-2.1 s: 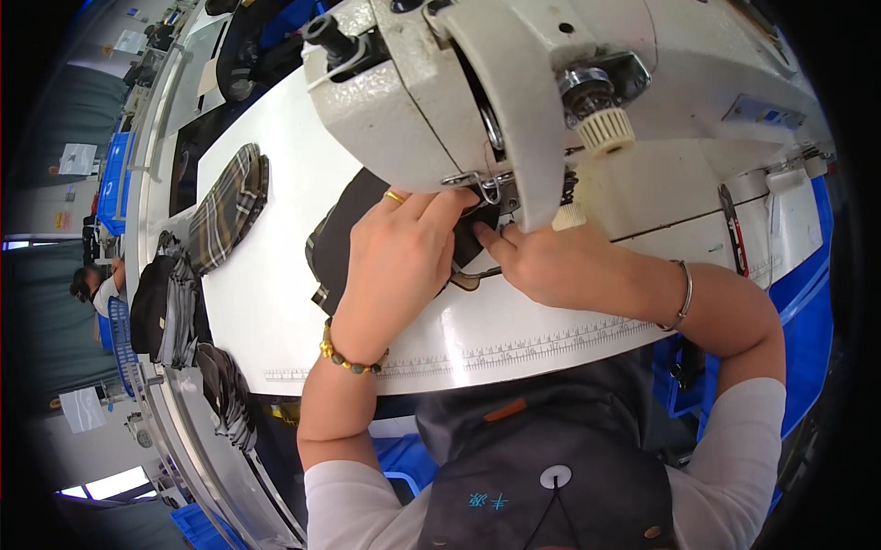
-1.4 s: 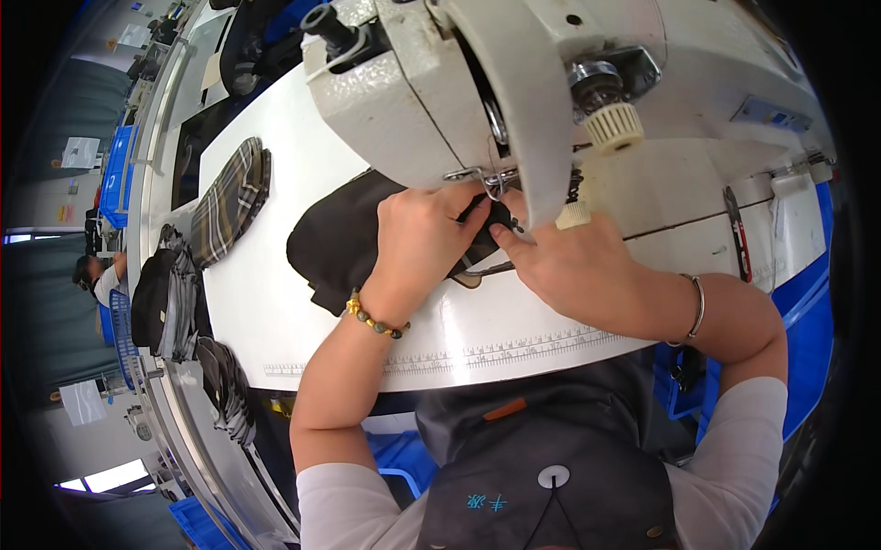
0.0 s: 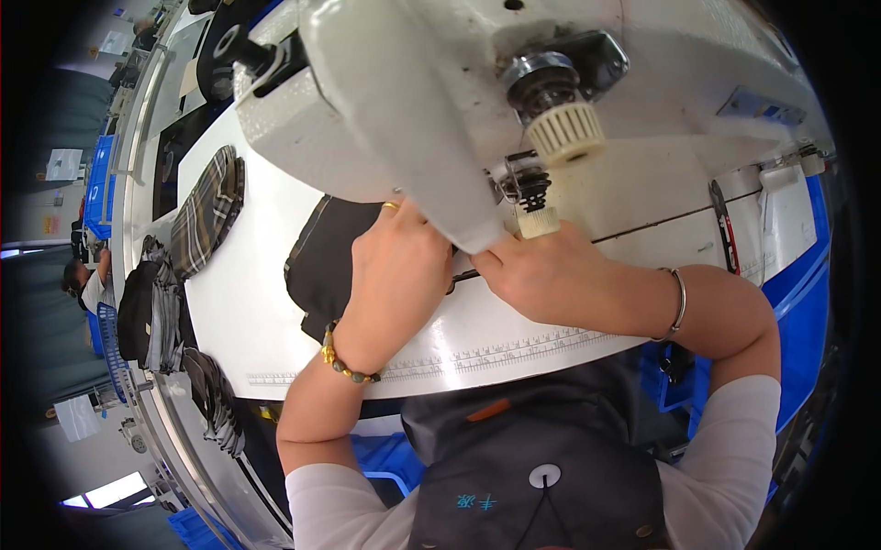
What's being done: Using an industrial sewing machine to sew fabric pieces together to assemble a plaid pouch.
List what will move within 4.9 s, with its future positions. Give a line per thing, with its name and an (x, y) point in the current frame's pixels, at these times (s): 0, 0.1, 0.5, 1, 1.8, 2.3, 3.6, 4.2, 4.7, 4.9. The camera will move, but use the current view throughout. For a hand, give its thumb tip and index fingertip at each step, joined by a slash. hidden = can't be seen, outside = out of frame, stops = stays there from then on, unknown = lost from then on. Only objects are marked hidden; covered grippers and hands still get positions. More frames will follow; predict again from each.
black fabric pouch panel with tan label: (351, 241) (339, 243) (338, 268) (343, 270) (376, 274) (388, 284) (396, 273) (376, 245) (373, 255) (368, 254)
left hand: (432, 234)/(455, 206) (433, 236)/(452, 209) (444, 241)/(459, 210) (455, 238)/(469, 211) (416, 310)/(443, 244) (436, 321)/(462, 251) (463, 335)/(486, 270) (457, 292)/(475, 250) (449, 309)/(483, 271) (457, 308)/(488, 272)
right hand: (498, 268)/(490, 252) (498, 267)/(490, 250) (496, 266)/(489, 248) (501, 257)/(492, 241) (481, 313)/(467, 288) (487, 321)/(480, 295) (517, 340)/(512, 316) (509, 306)/(500, 276) (508, 327)/(500, 301) (507, 334)/(499, 310)

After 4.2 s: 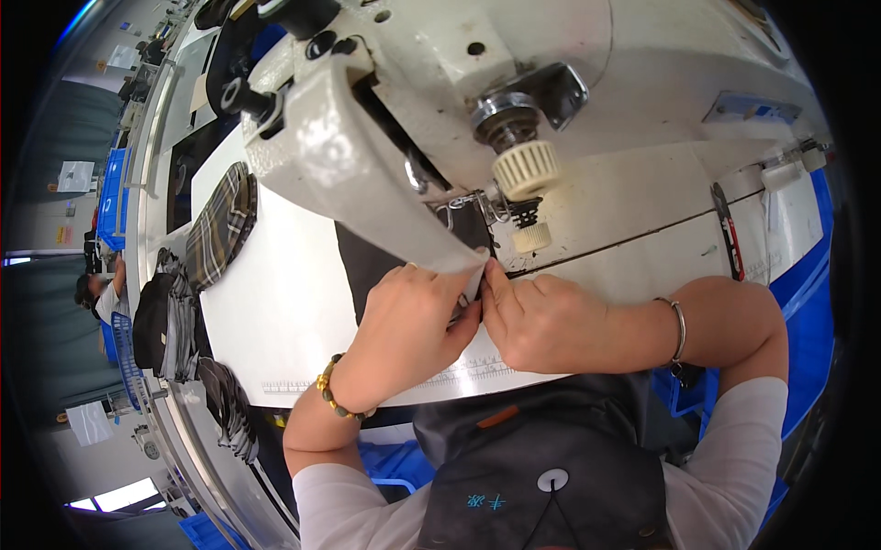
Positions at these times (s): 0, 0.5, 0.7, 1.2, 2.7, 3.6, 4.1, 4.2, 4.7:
black fabric pouch panel with tan label: (385, 258) (382, 268) (378, 267) (355, 233) (368, 219) (356, 238) (361, 242) (358, 239) (360, 279)
left hand: (464, 303)/(480, 261) (457, 319)/(489, 282) (464, 319)/(493, 283) (451, 253)/(474, 228) (461, 257)/(467, 231) (458, 264)/(474, 231) (465, 260)/(465, 243) (459, 257)/(471, 228) (438, 263)/(397, 253)
right hand: (515, 315)/(506, 286) (514, 335)/(506, 310) (514, 342)/(505, 319) (504, 291)/(509, 280) (511, 291)/(487, 261) (503, 297)/(508, 291) (507, 278)/(505, 270) (506, 276)/(506, 270) (475, 303)/(500, 268)

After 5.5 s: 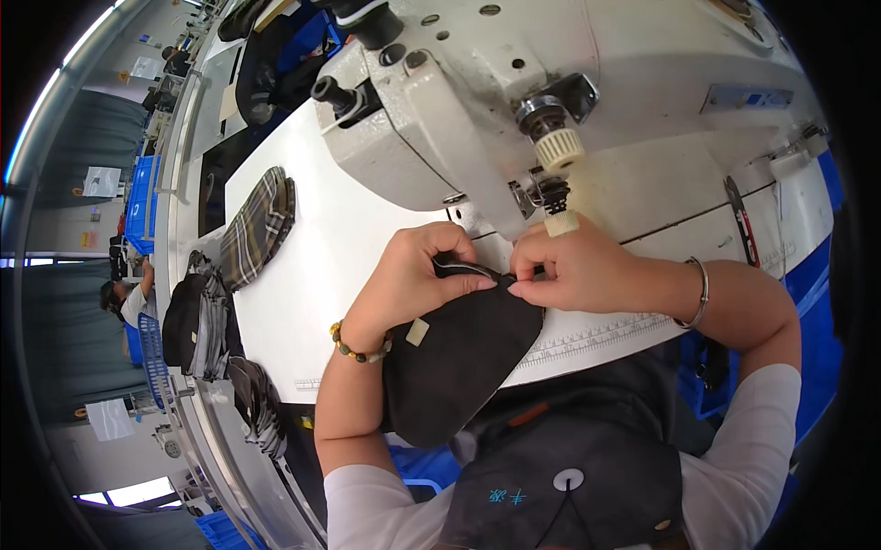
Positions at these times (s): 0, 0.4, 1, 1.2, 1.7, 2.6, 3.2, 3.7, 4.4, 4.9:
black fabric pouch panel with tan label: (457, 351) (457, 358) (455, 353) (456, 353) (450, 360) (398, 292) (388, 248) (380, 234) (387, 230) (390, 233)
left hand: (483, 288)/(464, 271) (488, 296)/(500, 277) (486, 287)/(491, 275) (485, 288)/(491, 274) (485, 288)/(490, 279) (475, 278)/(479, 232) (491, 216)/(482, 209) (495, 239)/(491, 221) (466, 258)/(495, 229) (487, 260)/(504, 233)
right hand: (519, 294)/(534, 283) (520, 294)/(534, 287) (518, 307)/(539, 292) (518, 307)/(540, 290) (526, 288)/(495, 283) (517, 274)/(506, 258) (534, 243)/(529, 233) (538, 236)/(535, 233) (544, 261)/(515, 242) (540, 268)/(518, 252)

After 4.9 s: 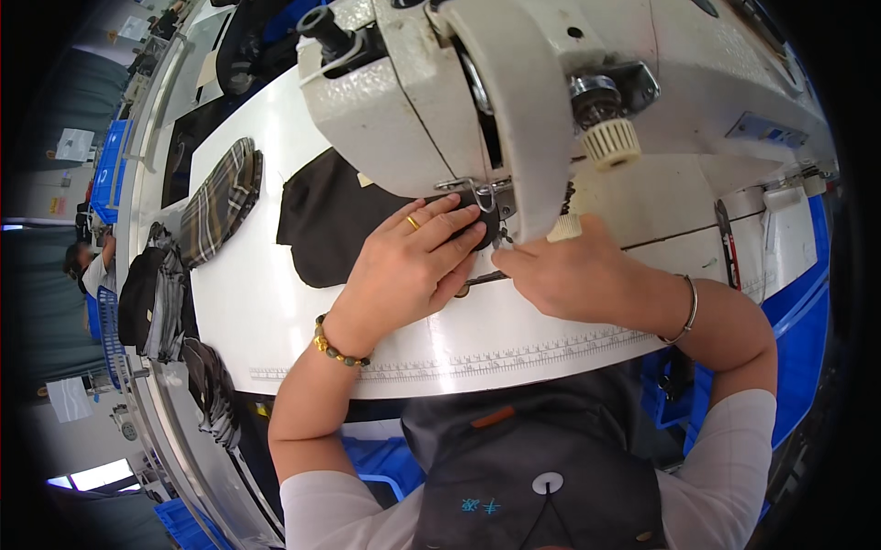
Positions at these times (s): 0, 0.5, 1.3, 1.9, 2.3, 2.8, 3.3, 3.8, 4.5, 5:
black fabric pouch panel with tan label: (361, 217) (359, 205) (414, 282) (427, 279) (428, 279) (425, 253) (404, 206) (356, 200) (392, 265) (386, 258)
left hand: (463, 256)/(484, 228) (463, 244)/(476, 223) (483, 281)/(481, 235) (481, 384)/(478, 371) (478, 389)/(472, 374) (480, 336)/(505, 297) (476, 274)/(478, 227) (458, 215)/(439, 205) (510, 283)/(498, 235) (504, 272)/(493, 229)
right hand: (519, 270)/(496, 250) (527, 246)/(497, 218) (531, 245)/(524, 235) (523, 305)/(529, 296) (506, 387)/(515, 357) (515, 359)/(516, 326) (526, 299)/(522, 275) (525, 273)/(508, 242) (541, 230)/(545, 222) (537, 235)/(539, 230)

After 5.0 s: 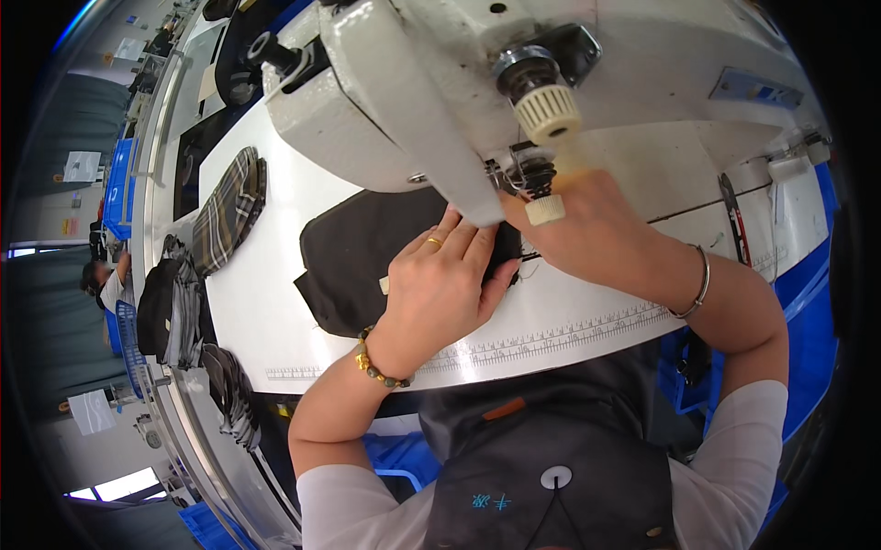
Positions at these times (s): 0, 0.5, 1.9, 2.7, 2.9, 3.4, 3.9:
black fabric pouch panel with tan label: (388, 254) (388, 245) (401, 218) (400, 224) (400, 223) (403, 223) (397, 215)
red and black thread snips: (734, 219) (734, 219) (737, 220) (495, 264) (496, 259) (547, 216) (706, 213)
left hand: (506, 261)/(492, 219) (482, 283)/(481, 242) (481, 277)/(487, 266) (470, 269)/(485, 259) (472, 266)/(483, 256) (463, 249)/(481, 256) (476, 262)/(478, 208)
right hand: (537, 222)/(539, 216) (526, 246)/(522, 238) (749, 242)/(747, 213) (502, 286)/(496, 246) (500, 283)/(494, 243) (549, 246)/(548, 210) (557, 257)/(523, 234)

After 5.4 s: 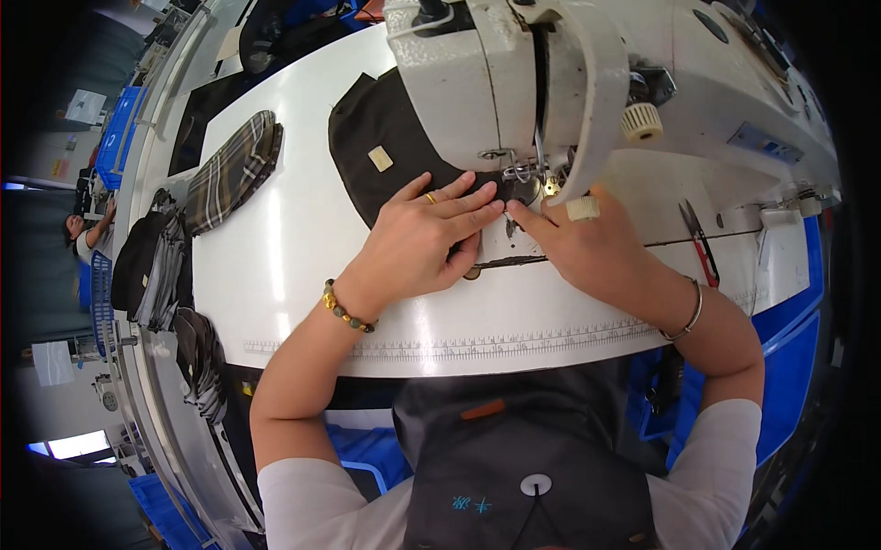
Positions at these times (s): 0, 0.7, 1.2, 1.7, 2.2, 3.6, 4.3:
black fabric pouch panel with tan label: (402, 151) (401, 227) (397, 220) (531, 326) (742, 410) hidden hidden
plaid fabric piece: (231, 172) (231, 172) (231, 172) (231, 172) (231, 172) (215, 185) (168, 176)
left hand: (467, 236)/(495, 208) (515, 262)/(510, 208) (499, 247)/(504, 202) (502, 380)/(503, 353) (422, 322)/(423, 309) (276, 155)/(268, 150) (195, 177)/(201, 179)
right hand: (544, 231)/(517, 205) (551, 231)/(554, 229) (552, 216)/(552, 208) (608, 346)/(594, 325) (743, 456)/(750, 446) (556, 286)/(574, 299) (562, 281)/(576, 294)

